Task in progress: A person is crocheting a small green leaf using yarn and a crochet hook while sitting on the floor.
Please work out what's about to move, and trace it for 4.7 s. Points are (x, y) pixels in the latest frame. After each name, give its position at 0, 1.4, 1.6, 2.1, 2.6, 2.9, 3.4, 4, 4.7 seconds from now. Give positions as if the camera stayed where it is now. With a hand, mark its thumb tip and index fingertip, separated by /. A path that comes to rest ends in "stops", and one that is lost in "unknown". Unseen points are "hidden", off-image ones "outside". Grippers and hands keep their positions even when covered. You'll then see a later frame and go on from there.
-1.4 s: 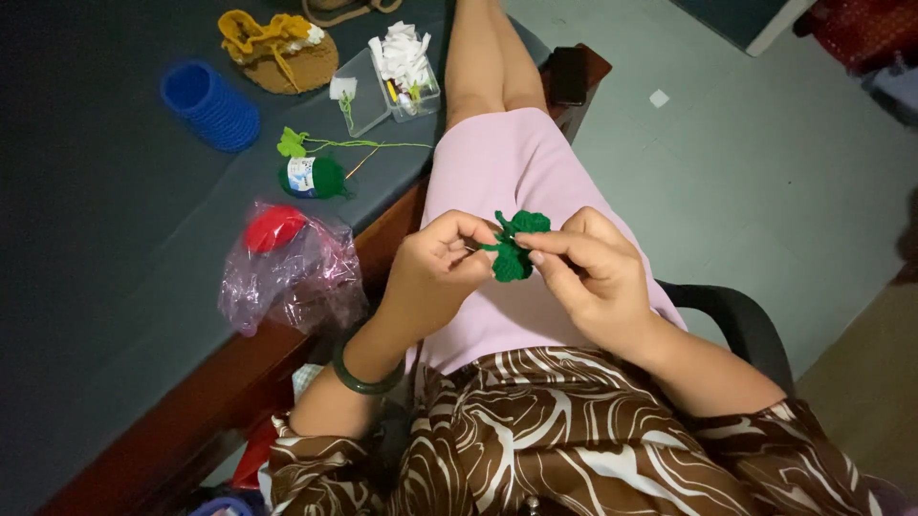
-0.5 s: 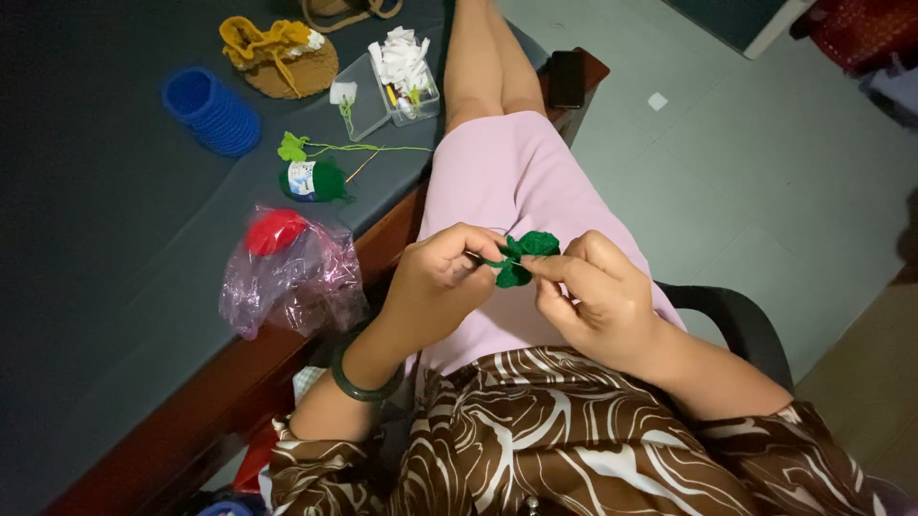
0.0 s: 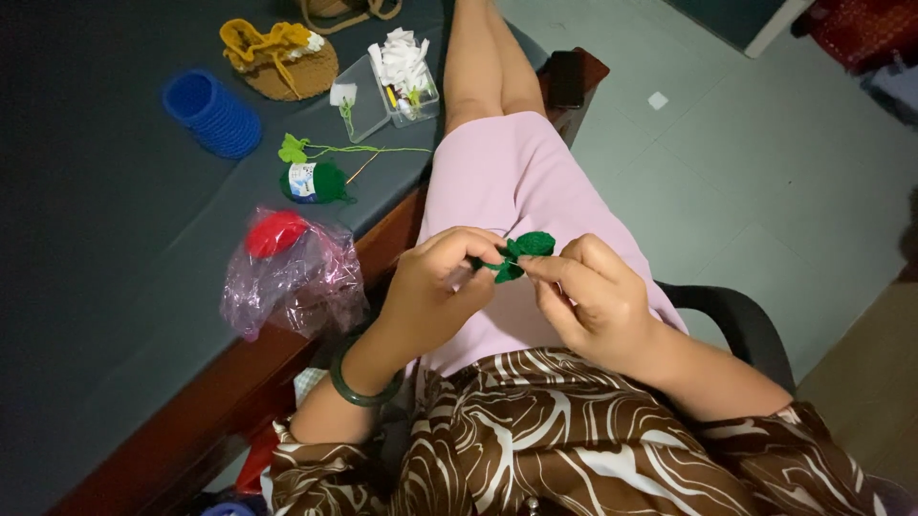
dark green crocheted clover leaf: (522, 254) (534, 222) (535, 221) (530, 219) stops
left hand: (491, 269)/(499, 264) (515, 250)/(520, 258) (515, 251)/(517, 254) (514, 247)/(511, 252) (510, 251)/(508, 255) stops
right hand: (540, 266)/(526, 266) (534, 246)/(528, 255) (532, 249)/(527, 258) (520, 252)/(525, 258) stops

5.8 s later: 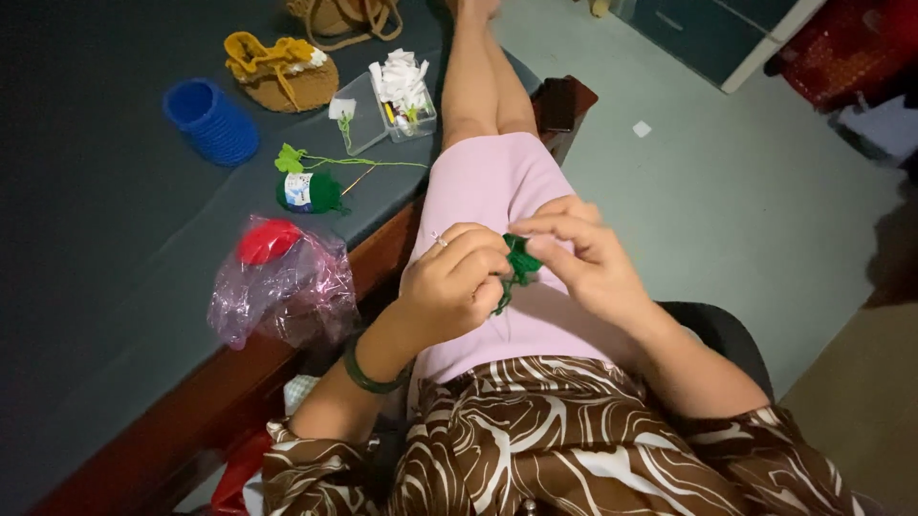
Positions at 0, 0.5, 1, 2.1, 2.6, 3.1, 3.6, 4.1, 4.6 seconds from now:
dark green crocheted clover leaf: (519, 259) (510, 279) (503, 278) (514, 274) (511, 271) (498, 255) (514, 281) (521, 299) (525, 313)
thin metal yarn needle: hidden (525, 245) (544, 258) hidden hidden hidden hidden hidden hidden
left hand: (488, 256)/(506, 269) (498, 286)/(501, 255) (494, 263)/(488, 234) (505, 261)/(506, 226) (502, 254)/(503, 209) (483, 237)/(486, 200) (504, 268)/(507, 221) (512, 287)/(524, 238) (514, 303)/(534, 254)
right hand: (530, 248)/(519, 227) (527, 233)/(527, 232) (542, 253)/(542, 247) (565, 242)/(555, 270) (567, 197)/(517, 232) (531, 238)/(510, 243) (529, 235)/(527, 249) (613, 178)/(605, 187) (672, 158)/(652, 167)

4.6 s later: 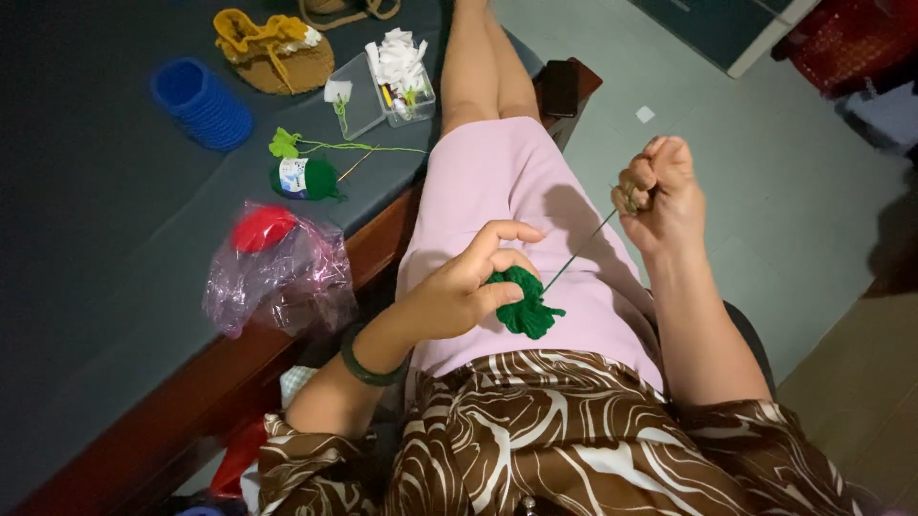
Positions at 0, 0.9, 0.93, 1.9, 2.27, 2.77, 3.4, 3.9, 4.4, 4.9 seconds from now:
dark green crocheted clover leaf: (524, 301) (524, 262) (520, 248) (512, 231) (524, 224) (495, 227) (495, 238) (498, 241) stops
left hand: (513, 292)/(534, 241) (502, 265)/(528, 236) (497, 254)/(521, 231) (505, 260)/(515, 271) (510, 260)/(496, 257) (500, 242)/(481, 196) (491, 250)/(498, 236) (486, 241)/(502, 231) (496, 249)/(499, 243) (495, 233)/(499, 239)
right hand: (679, 140)/(657, 149) (796, 129)/(784, 129) (814, 127)/(814, 130) (525, 257)/(522, 253) (538, 249)/(540, 252) (554, 260)/(551, 237) (663, 245)/(679, 237) (724, 230)/(729, 205) (531, 283)/(521, 277) (536, 278)/(524, 266)

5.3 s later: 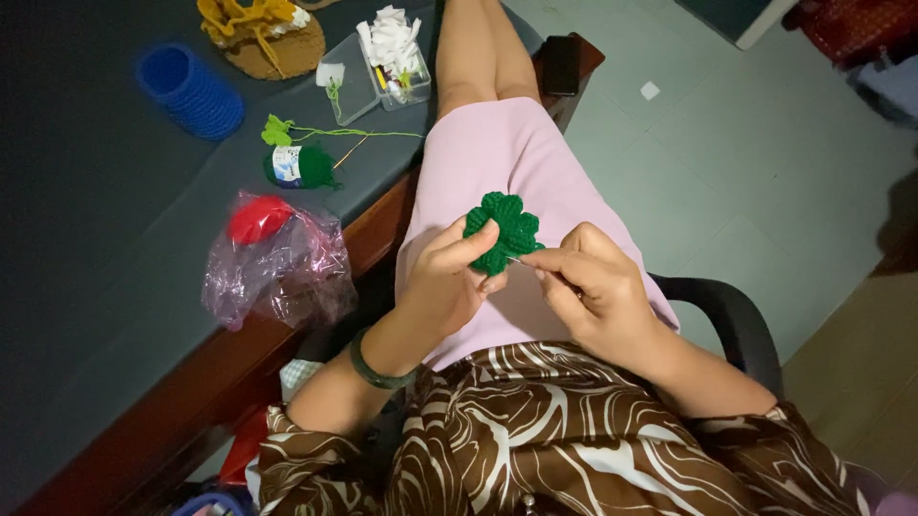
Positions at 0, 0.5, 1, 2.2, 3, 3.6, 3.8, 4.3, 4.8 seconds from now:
left hand: (499, 217)/(500, 223) (500, 218)/(498, 223) (499, 220)/(498, 224) (502, 221)/(508, 223) (498, 219)/(506, 220) (501, 226)/(502, 227) (498, 233)/(503, 227) stops

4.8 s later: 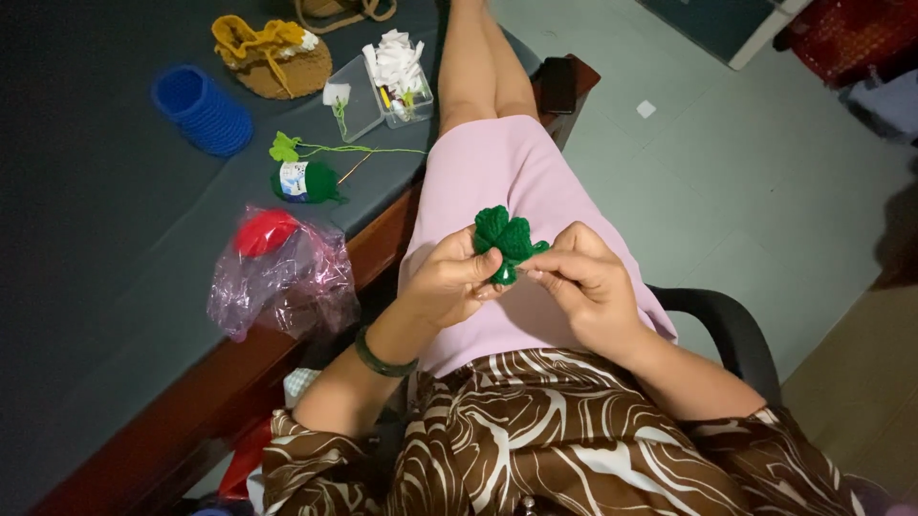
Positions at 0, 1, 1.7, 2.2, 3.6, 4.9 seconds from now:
dark green crocheted clover leaf: (505, 242) (506, 237) (512, 241) (510, 244) (513, 239) (528, 233)
left hand: (499, 248)/(504, 243) (506, 242)/(507, 232) (523, 246)/(510, 236) (520, 248)/(502, 243) (498, 233)/(502, 228) (519, 254)/(513, 242)
right hand: (532, 272)/(524, 265) (530, 266)/(524, 260) (520, 257)/(526, 259) (520, 255)/(521, 251) (535, 267)/(526, 266) (539, 259)/(530, 250)

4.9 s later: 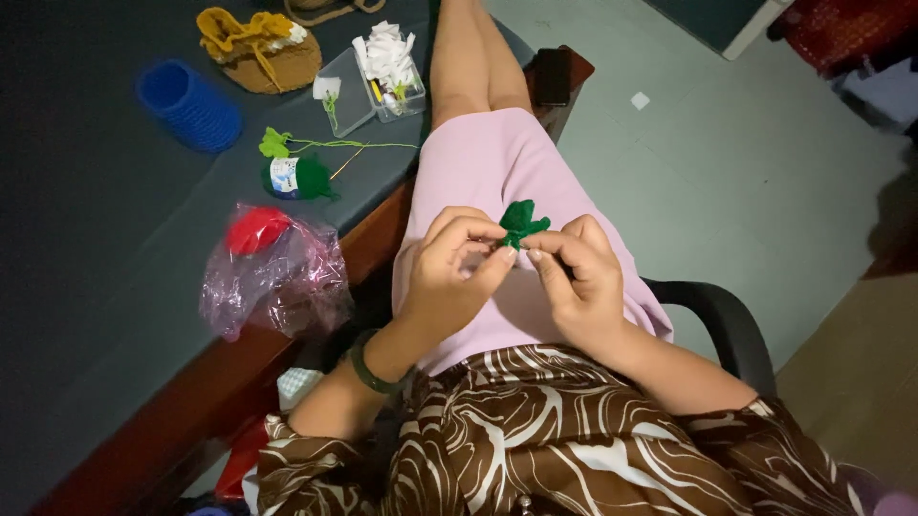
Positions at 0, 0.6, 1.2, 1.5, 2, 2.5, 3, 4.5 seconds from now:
dark green crocheted clover leaf: (521, 224) (519, 220) (515, 226) (514, 227) (513, 227) (515, 230) (516, 230) (500, 244)
left hand: (512, 246)/(505, 233) (495, 252)/(497, 245) (484, 252)/(488, 252) (487, 256)/(487, 255) (486, 262)/(491, 262) (490, 266)/(498, 269) (491, 270)/(497, 267) (510, 262)/(498, 244)
right hand: (533, 250)/(523, 241) (532, 252)/(524, 248) (525, 257)/(517, 256) (527, 258)/(518, 257) (524, 259)/(517, 258) (524, 261)/(519, 261) stops

